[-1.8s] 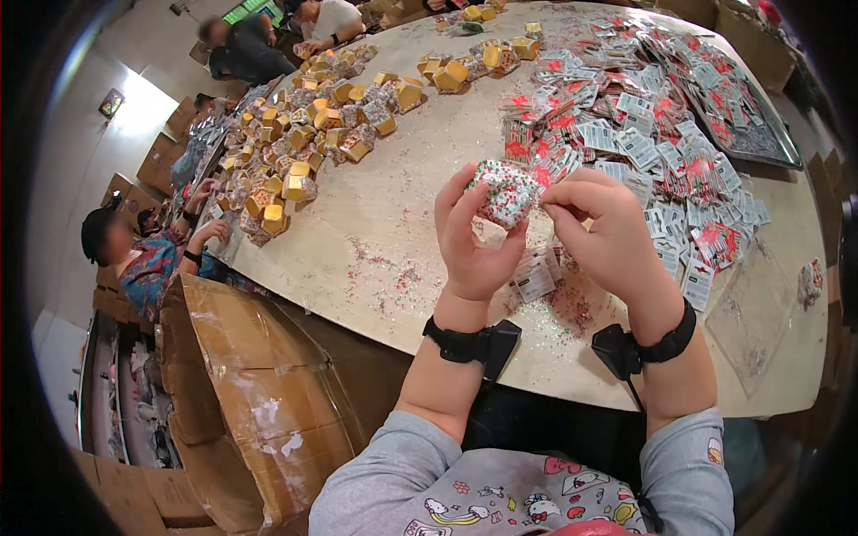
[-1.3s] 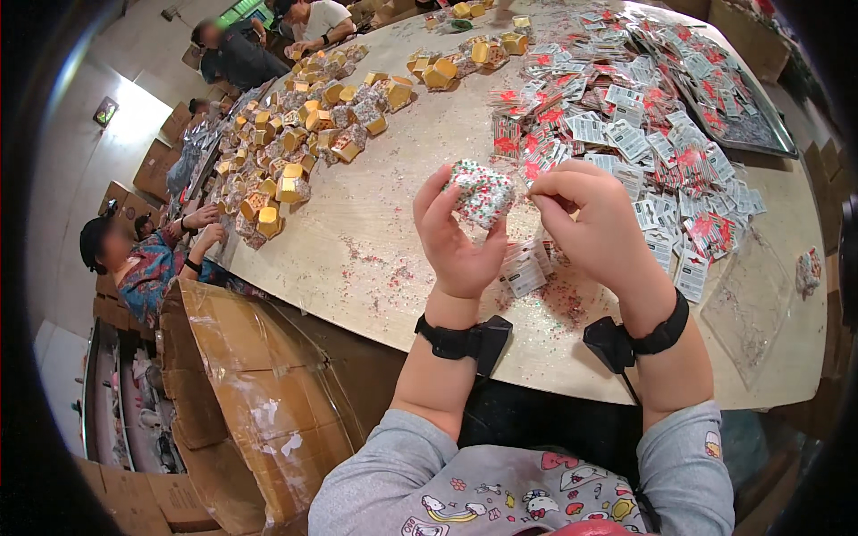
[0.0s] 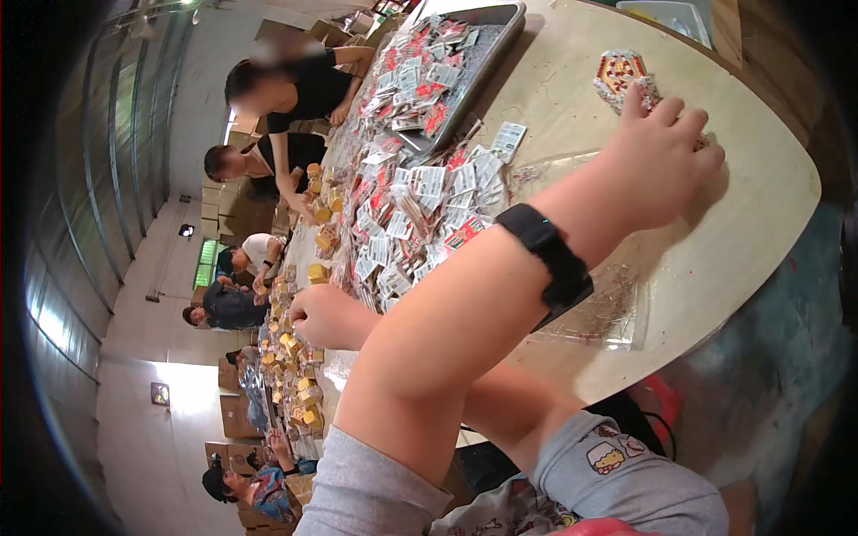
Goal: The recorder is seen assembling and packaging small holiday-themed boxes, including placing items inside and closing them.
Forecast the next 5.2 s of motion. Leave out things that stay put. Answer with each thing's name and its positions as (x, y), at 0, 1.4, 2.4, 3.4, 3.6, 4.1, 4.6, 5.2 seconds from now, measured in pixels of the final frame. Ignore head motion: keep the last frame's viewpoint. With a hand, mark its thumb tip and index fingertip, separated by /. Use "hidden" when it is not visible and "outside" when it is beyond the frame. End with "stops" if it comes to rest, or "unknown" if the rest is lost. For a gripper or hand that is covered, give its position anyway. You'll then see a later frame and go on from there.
gingerbread house ornament with sprinkled roof: (686, 150) (658, 155) stops
gingerbread house ornament with sprinkled roof: hidden hidden (333, 353) (295, 363) (287, 358) (291, 358) (287, 365) (291, 358)
left hand: (685, 182)/(711, 152) (342, 394)/(325, 388) (344, 362)/(326, 348) (314, 366)/(272, 352) (309, 360)/(262, 348) (312, 368)/(272, 349) (310, 369)/(266, 359) (312, 365)/(273, 356)
right hand: (301, 325)/(299, 323) (370, 331)/(371, 329) (376, 343)/(370, 343) (304, 357)/(299, 355) (297, 353)/(290, 351) (309, 358)/(301, 356) (305, 364)/(293, 364) (305, 357)/(294, 359)

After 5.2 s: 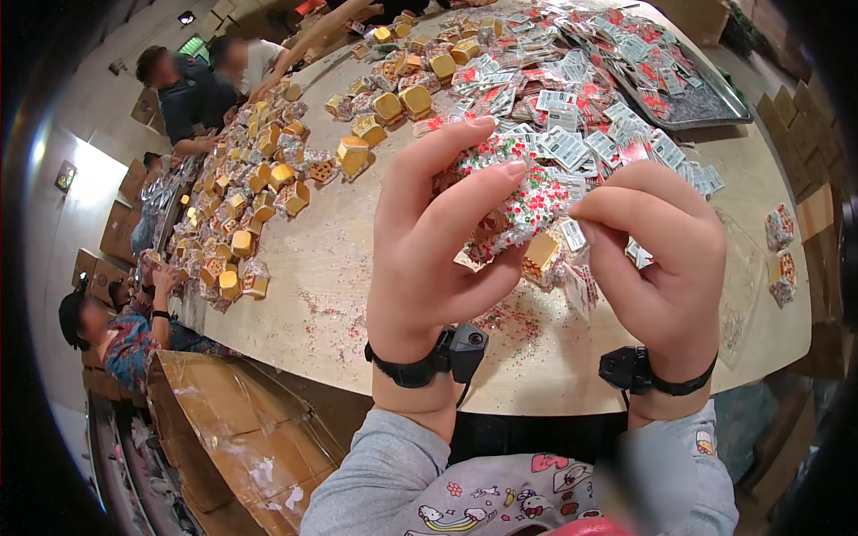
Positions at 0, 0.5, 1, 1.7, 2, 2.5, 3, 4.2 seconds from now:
gingerbread house ornament with sprinkled roof: (516, 196) (500, 196) (486, 194) (491, 198) (489, 196) (502, 201) (493, 197) (445, 168)
stack of holiday tags with ribbon loops: (552, 273) (552, 273) (552, 273) (552, 273) (552, 273) (552, 273) (552, 273) (513, 255)
left hand: (510, 231)/(518, 168) (497, 220)/(516, 175) (489, 228)/(489, 163) (492, 231)/(500, 164) (482, 235)/(501, 175) (496, 239)/(523, 181) (488, 232)/(509, 172) (474, 199)/(422, 117)
right hand: (600, 224)/(588, 211) (582, 226)/(573, 208) (586, 245)/(567, 213) (578, 248)/(569, 225) (577, 253)/(573, 235) (569, 237)/(567, 212) (574, 234)/(572, 217) (515, 274)/(492, 241)

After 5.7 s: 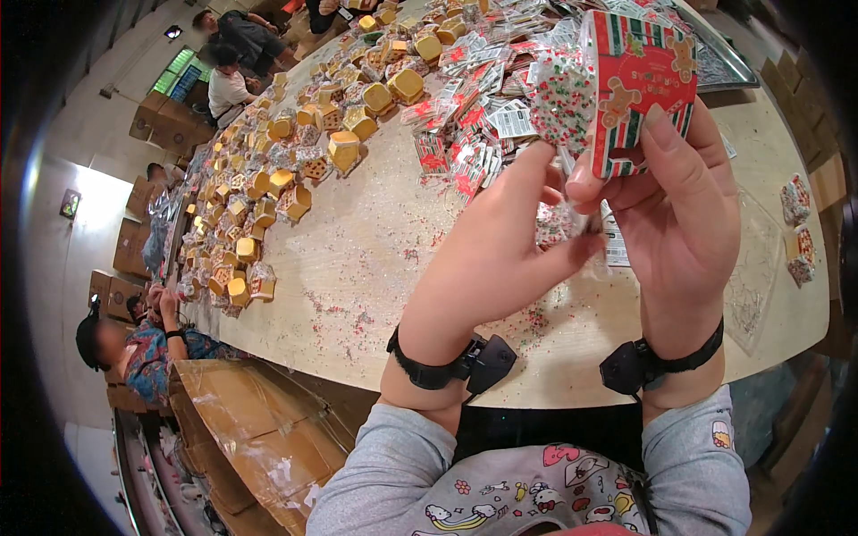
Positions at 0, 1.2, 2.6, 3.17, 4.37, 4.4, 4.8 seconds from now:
gingerbread house ornament with sprinkled roof: (566, 100) (527, 303) stops
stack of holiday tags with ribbon loops: (639, 94) (414, 220) (451, 189) (367, 187) (488, 325) (493, 323) (538, 327)
left hand: (592, 244)/(564, 159) (444, 253)/(415, 145) (414, 188)/(466, 95) (355, 238)/(400, 93) (519, 426)/(538, 186) (527, 423)/(545, 191) (548, 388)/(577, 226)
right hand: (667, 111)/(614, 75) (524, 198)/(516, 141) (521, 230)/(511, 204) (592, 272)/(591, 224) (741, 261)/(741, 261) (741, 261)/(742, 261) (757, 274)/(756, 271)

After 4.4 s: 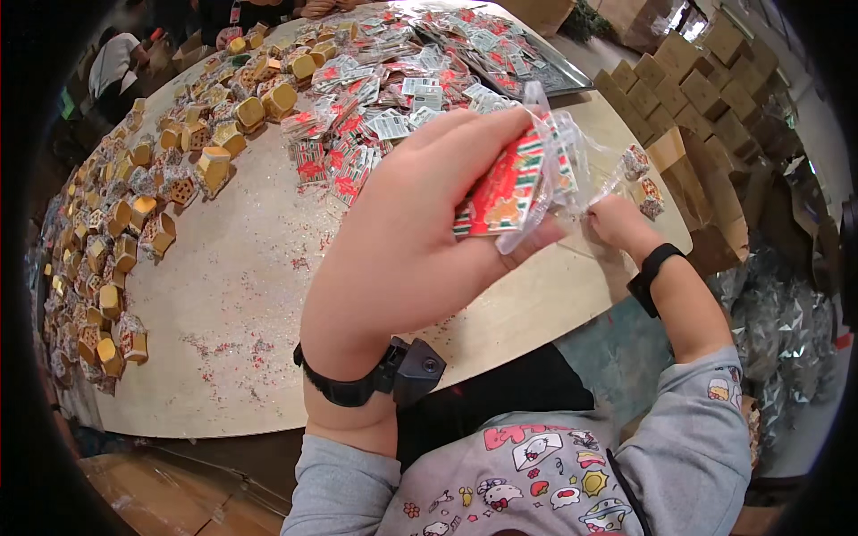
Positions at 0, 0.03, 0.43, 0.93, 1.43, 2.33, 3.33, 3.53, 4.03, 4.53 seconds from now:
stack of holiday tags with ribbon loops: (516, 185) (517, 185) (532, 200) (528, 181) (417, 120) (376, 99) (358, 117) (353, 119) (398, 144) (396, 145)
left hand: (577, 240)/(513, 107) (576, 243)/(520, 109) (553, 248)/(534, 135) (536, 220)/(526, 134) (456, 148)/(407, 84) (395, 91)/(411, 75) (396, 128)/(375, 85) (402, 132)/(359, 79) (450, 178)/(404, 105) (439, 171)/(400, 113)
right hand: (596, 213)/(596, 214) (597, 213)/(597, 214) (613, 219)/(612, 219) (590, 194)/(588, 194) (531, 76)/(502, 79) (449, 143)/(446, 132) (449, 162)/(445, 146) (484, 140)/(489, 131) (460, 117)/(462, 104) (450, 119)/(452, 112)

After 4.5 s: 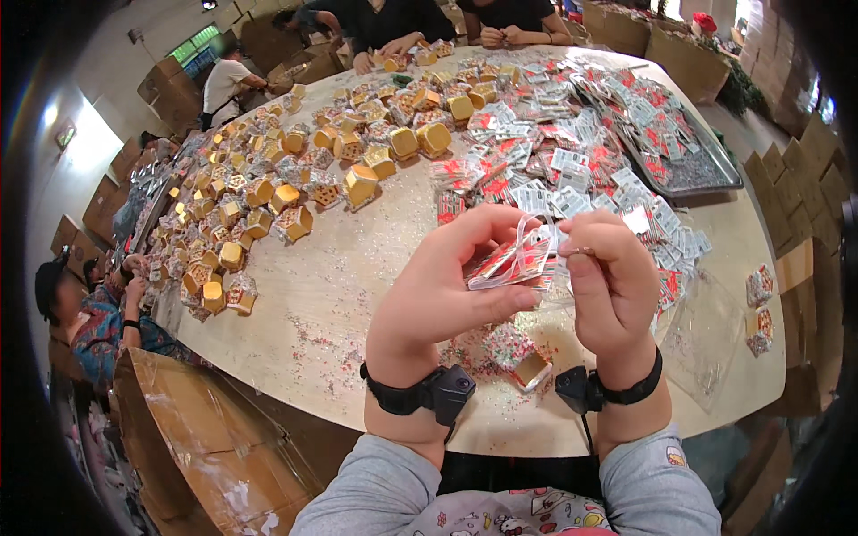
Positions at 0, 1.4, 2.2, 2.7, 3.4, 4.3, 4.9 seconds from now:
stack of holiday tags with ribbon loops: (512, 260) (527, 239) (484, 229) (533, 276) (461, 248) (431, 222) (470, 242)
single red holiday tag: hidden (555, 295) (555, 289) (579, 296) (515, 271) (508, 256) (530, 280)
left hand: (540, 301)/(527, 222) (558, 282)/(548, 200) (532, 268)/(519, 180) (557, 352)/(567, 253) (495, 319)/(484, 211) (479, 243)/(467, 182) (525, 254)/(496, 199)
right hand: (566, 252)/(567, 247) (657, 259)/(650, 237) (675, 242)/(660, 223) (670, 225)/(656, 212) (562, 239)/(555, 226) (556, 246)/(558, 242) (556, 250)/(557, 243)

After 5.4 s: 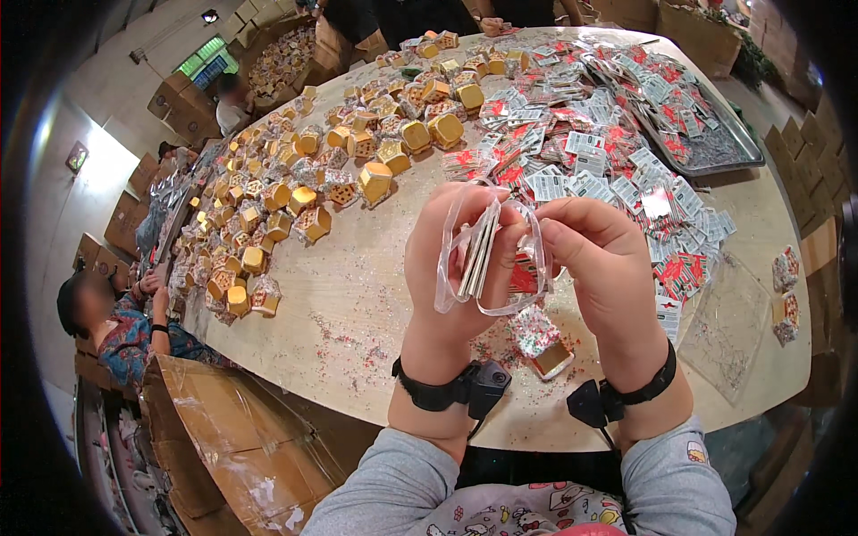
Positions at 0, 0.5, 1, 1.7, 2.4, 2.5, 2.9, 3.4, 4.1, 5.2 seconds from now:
stack of holiday tags with ribbon loops: (477, 249) (471, 250) (477, 260) (483, 286) (498, 261) (499, 258) (495, 261) (364, 283) (301, 306) (302, 307)
left hand: (520, 223)/(494, 191) (535, 246)/(496, 195) (536, 269)/(504, 222) (542, 282)/(517, 243) (532, 254)/(517, 225) (529, 246)/(514, 218) (516, 262)/(510, 231) (376, 298)/(384, 274) (303, 317)/(314, 303) (304, 312)/(315, 302)
right hand: (545, 224)/(534, 213) (549, 235)/(527, 221) (532, 269)/(512, 258) (543, 260)/(527, 260) (529, 252)/(521, 248) (528, 252)/(524, 254) (524, 258)/(516, 252) (387, 303)/(387, 307) (324, 331)/(318, 327) (322, 321)/(323, 323)

